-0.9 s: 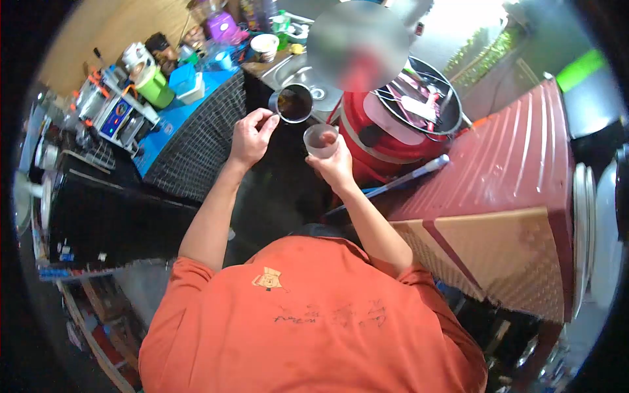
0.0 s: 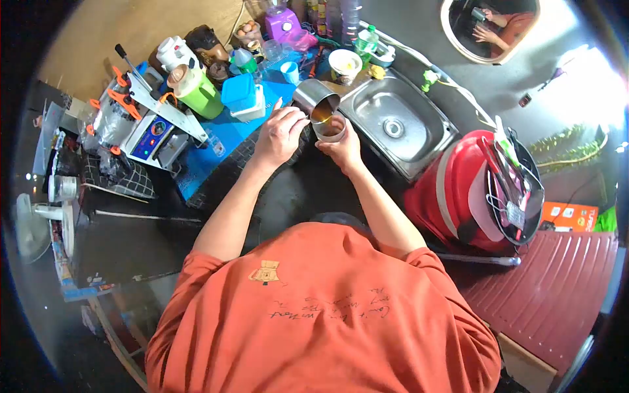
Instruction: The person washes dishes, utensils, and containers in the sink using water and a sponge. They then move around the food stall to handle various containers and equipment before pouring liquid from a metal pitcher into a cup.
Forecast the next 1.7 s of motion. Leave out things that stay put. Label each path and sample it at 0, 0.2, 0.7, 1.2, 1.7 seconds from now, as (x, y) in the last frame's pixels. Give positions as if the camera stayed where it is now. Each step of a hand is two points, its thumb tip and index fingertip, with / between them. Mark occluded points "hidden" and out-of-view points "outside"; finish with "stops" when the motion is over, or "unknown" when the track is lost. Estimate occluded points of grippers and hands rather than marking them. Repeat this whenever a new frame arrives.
stainless steel pitcher: (316, 99) (295, 77) (273, 47) (264, 47) (263, 57)
translucent plastic cup: (330, 129) (313, 109) (292, 80) (283, 77) (281, 86)
left hand: (304, 121)/(304, 119) (286, 98)/(285, 96) (271, 62)/(270, 61) (266, 61)/(265, 58) (266, 69)/(266, 67)
right hand: (317, 146)/(332, 120) (302, 125)/(315, 103) (289, 92)/(293, 73) (280, 85)/(281, 73) (279, 95)/(281, 79)

